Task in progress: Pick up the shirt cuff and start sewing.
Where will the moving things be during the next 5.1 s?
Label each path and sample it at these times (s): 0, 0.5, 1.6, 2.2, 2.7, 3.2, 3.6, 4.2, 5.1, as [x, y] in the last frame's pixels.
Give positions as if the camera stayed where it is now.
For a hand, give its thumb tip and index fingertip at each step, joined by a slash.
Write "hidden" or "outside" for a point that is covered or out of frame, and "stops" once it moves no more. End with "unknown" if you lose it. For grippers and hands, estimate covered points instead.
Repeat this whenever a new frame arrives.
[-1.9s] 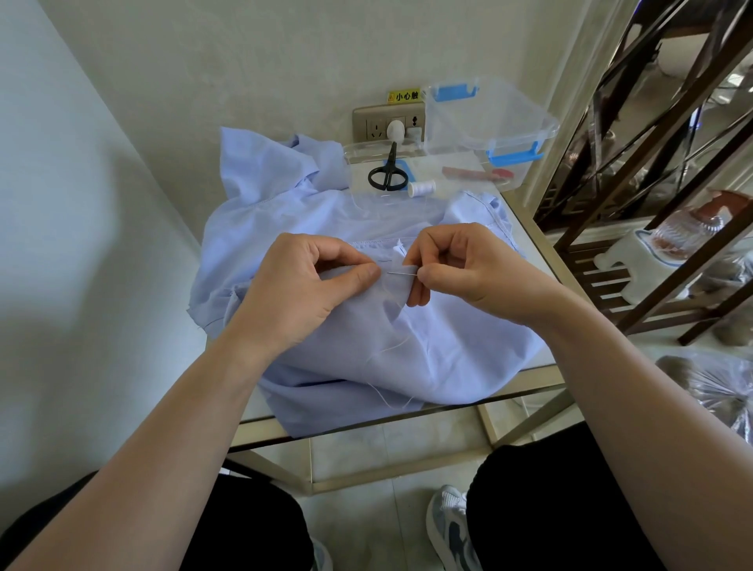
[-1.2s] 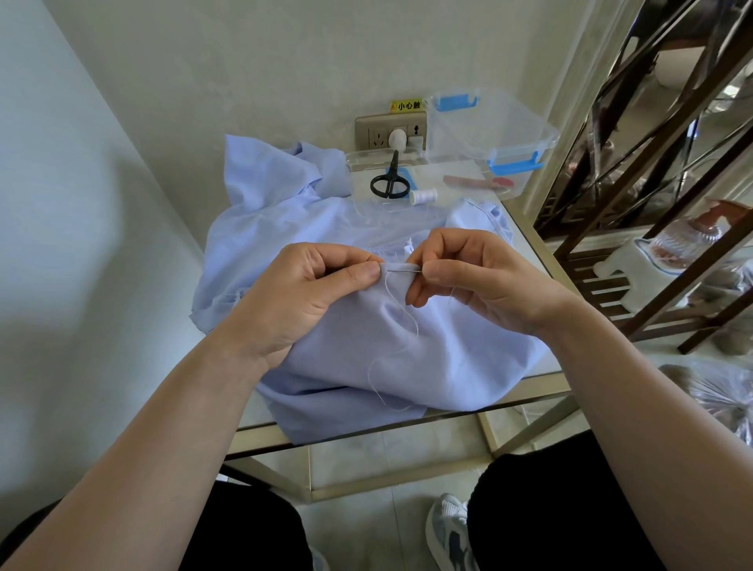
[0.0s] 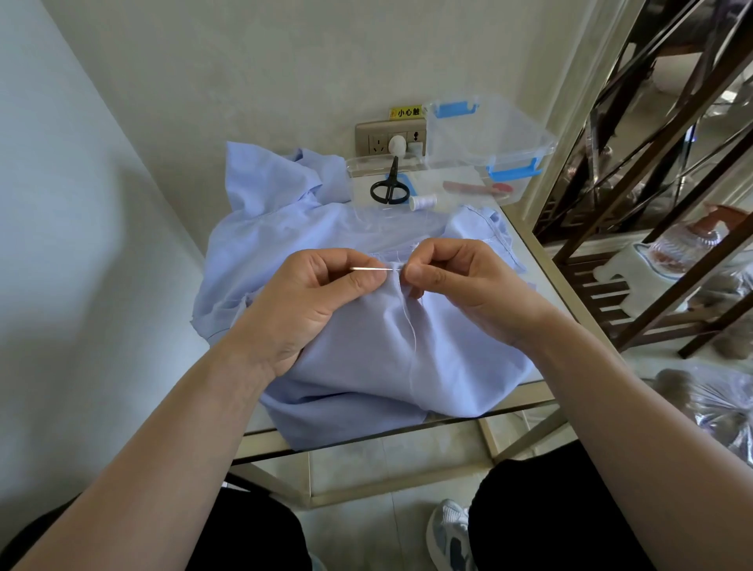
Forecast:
light blue shirt: [369, 310] [369, 310] [368, 307] [363, 305] [363, 308] [364, 309] [364, 315] [364, 319] [365, 334]
sewing needle with white thread: [375, 270] [384, 269] [406, 248] [402, 336] [411, 246] [418, 225] [388, 254] [399, 299] [394, 307]
left hand: [388, 271]/[396, 285] [384, 260]/[387, 284] [369, 253]/[373, 271] [366, 254]/[367, 272] [370, 257]/[373, 274] [373, 265]/[381, 280] [376, 278]/[374, 298] [370, 287]/[374, 298] [379, 297]/[368, 308]
right hand: [406, 276]/[407, 285] [387, 274]/[388, 265] [382, 272]/[393, 278] [397, 363]/[408, 361] [383, 286]/[391, 292] [419, 239]/[427, 247] [403, 275]/[407, 286] [408, 309]/[424, 326] [405, 314]/[412, 329]

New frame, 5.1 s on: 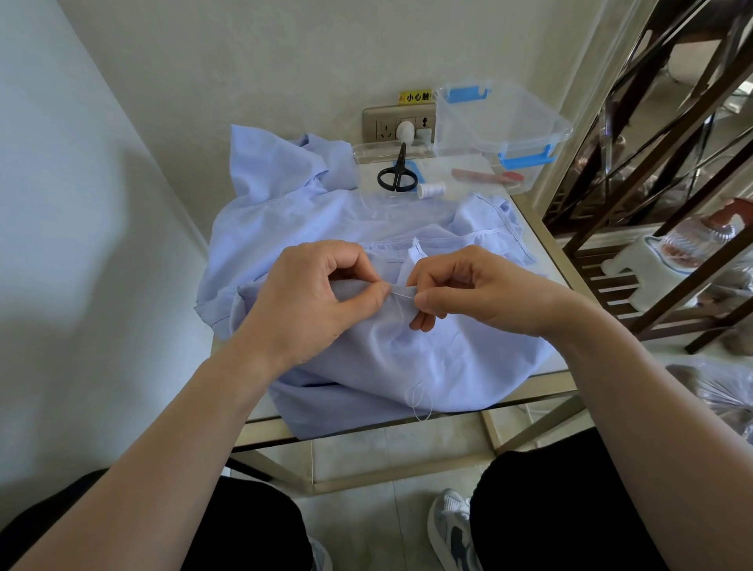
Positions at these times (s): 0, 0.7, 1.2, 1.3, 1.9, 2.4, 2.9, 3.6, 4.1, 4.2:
light blue shirt: [372, 323] [371, 305] [370, 303] [371, 303] [371, 301] [372, 302] [370, 303] [373, 312] [367, 293] [369, 294]
sewing needle with white thread: [402, 295] [399, 276] [398, 272] [398, 271] [389, 262] [379, 257] [375, 255] [381, 272] [371, 350] [403, 431]
left hand: [387, 285]/[375, 296] [378, 273]/[384, 278] [378, 269]/[389, 276] [381, 271]/[390, 277] [386, 260]/[390, 275] [398, 258]/[397, 267] [390, 260]/[398, 271] [394, 269]/[395, 288] [369, 246]/[376, 262] [368, 243]/[374, 258]
right hand: [413, 303]/[421, 318] [417, 277]/[414, 286] [419, 270]/[412, 280] [418, 270]/[412, 280] [406, 264]/[402, 273] [410, 261]/[411, 269] [407, 261]/[408, 271] [389, 263]/[387, 268] [391, 371]/[393, 379] [412, 422]/[418, 431]

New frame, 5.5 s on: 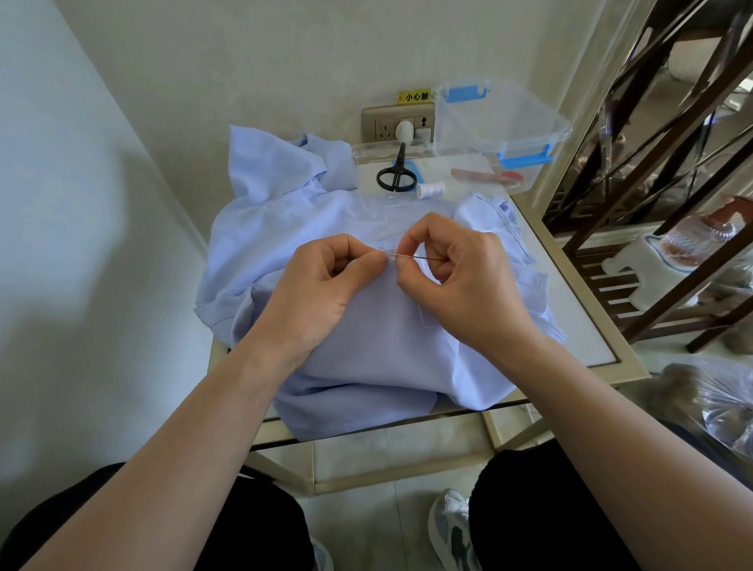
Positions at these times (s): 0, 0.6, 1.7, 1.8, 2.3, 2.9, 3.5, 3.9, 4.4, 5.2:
sewing needle with white thread: [419, 258] [412, 333] [427, 270] [425, 271] [428, 339] [398, 260] [414, 308] [423, 225] [387, 267] [407, 257]
left hand: [384, 254]/[387, 273] [372, 249]/[377, 267] [368, 242]/[370, 268] [368, 241]/[372, 268] [358, 238]/[360, 263] [375, 245]/[377, 269] [368, 242]/[367, 268] [371, 243]/[379, 262] [385, 258]/[384, 281] [381, 250]/[382, 265]
right hand: [404, 257]/[408, 261] [397, 358]/[404, 361] [399, 277]/[408, 280] [396, 276]/[407, 282] [419, 364]/[428, 365] [370, 275]/[393, 284] [397, 330]/[409, 335] [435, 245]/[414, 263] [408, 268]/[417, 277] [431, 264]/[438, 268]

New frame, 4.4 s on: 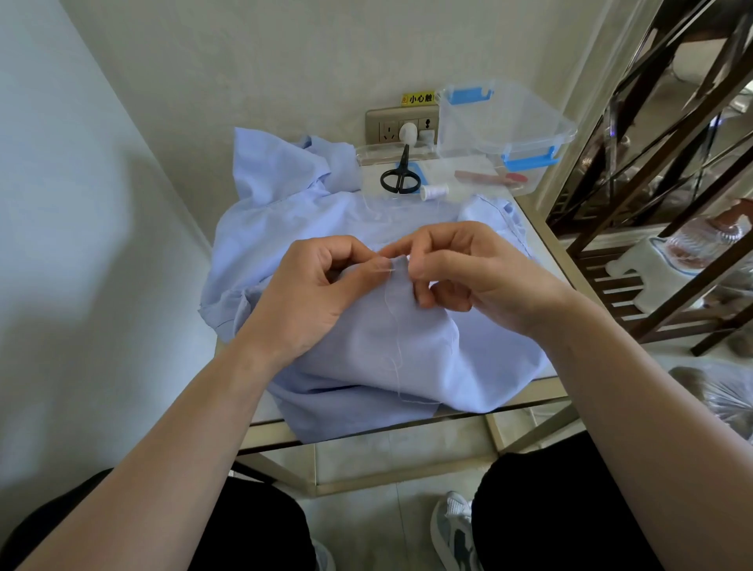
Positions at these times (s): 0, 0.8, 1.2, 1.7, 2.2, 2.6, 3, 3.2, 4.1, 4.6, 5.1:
sewing needle with white thread: [392, 270] [412, 259] [410, 262] [409, 264] [402, 268] [401, 267] [401, 268] [402, 263] [402, 254] [401, 256] [392, 252]
left hand: [390, 261]/[388, 283] [385, 253]/[386, 267] [388, 253]/[382, 266] [381, 257]/[376, 269] [385, 262]/[373, 276] [384, 261]/[373, 275] [386, 261]/[375, 272] [385, 257]/[376, 269] [378, 251]/[389, 261] [385, 256]/[396, 268] [386, 254]/[393, 265]
right hand: [412, 270]/[421, 279] [435, 267]/[443, 271] [434, 266]/[441, 273] [434, 270]/[438, 270] [421, 273]/[432, 279] [420, 273]/[431, 279] [418, 272]/[428, 279] [421, 266]/[432, 271] [421, 256]/[422, 263] [419, 260]/[421, 267] [421, 250]/[421, 265]

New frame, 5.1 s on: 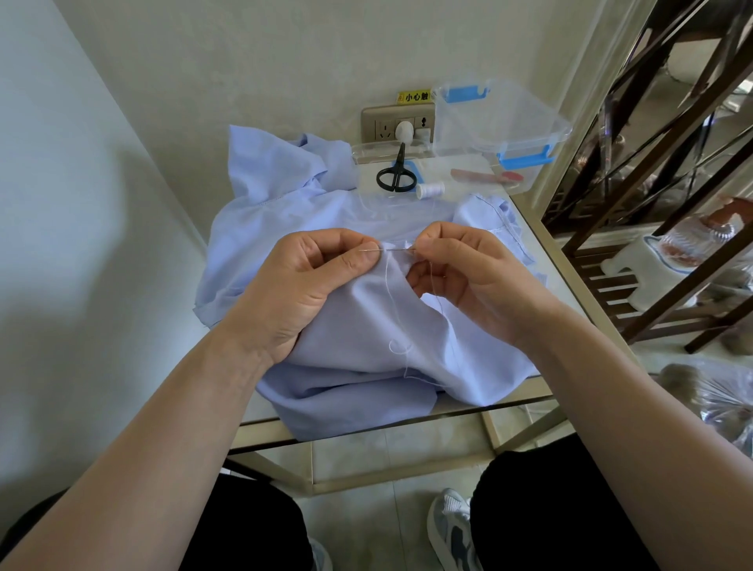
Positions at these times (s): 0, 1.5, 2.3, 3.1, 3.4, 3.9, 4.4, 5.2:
sewing needle with white thread: [387, 250] [373, 259] [395, 226] [383, 276] [381, 290] [386, 252] [379, 264] [388, 253]
left hand: [381, 252]/[388, 263] [390, 257]/[392, 279] [358, 231]/[358, 251] [353, 233]/[362, 250] [357, 233]/[360, 249] [362, 232]/[361, 256] [358, 234]/[359, 255] [355, 234]/[358, 256]
right hand: [416, 248]/[416, 263] [379, 255]/[377, 258] [394, 263]/[398, 254] [367, 287]/[391, 285] [377, 295]/[389, 302] [369, 271]/[385, 291] [371, 270]/[382, 275] [375, 262]/[387, 270]

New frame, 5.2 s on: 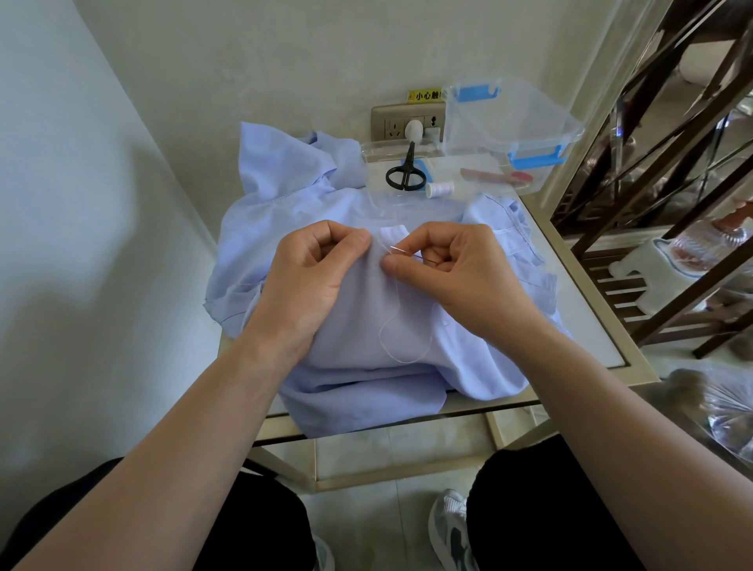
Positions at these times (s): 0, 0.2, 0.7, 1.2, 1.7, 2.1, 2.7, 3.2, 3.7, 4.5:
sewing needle with white thread: [400, 251] [392, 308] [402, 210] [407, 252] [409, 266] [409, 265] [402, 265] [401, 260] [403, 257] [400, 253]
left hand: [366, 231]/[369, 253] [367, 231]/[367, 253] [375, 238]/[378, 254] [379, 257]/[381, 266] [380, 256]/[380, 267] [383, 255]/[380, 266] [378, 256]/[379, 269] [386, 260]/[387, 267] [382, 264]/[390, 266] [379, 260]/[391, 261]
right hand: [387, 260]/[399, 268] [379, 319]/[392, 323] [422, 228]/[423, 237] [426, 258]/[435, 262] [429, 270]/[440, 271] [429, 271]/[440, 272] [420, 267]/[427, 272] [415, 259]/[421, 261] stops

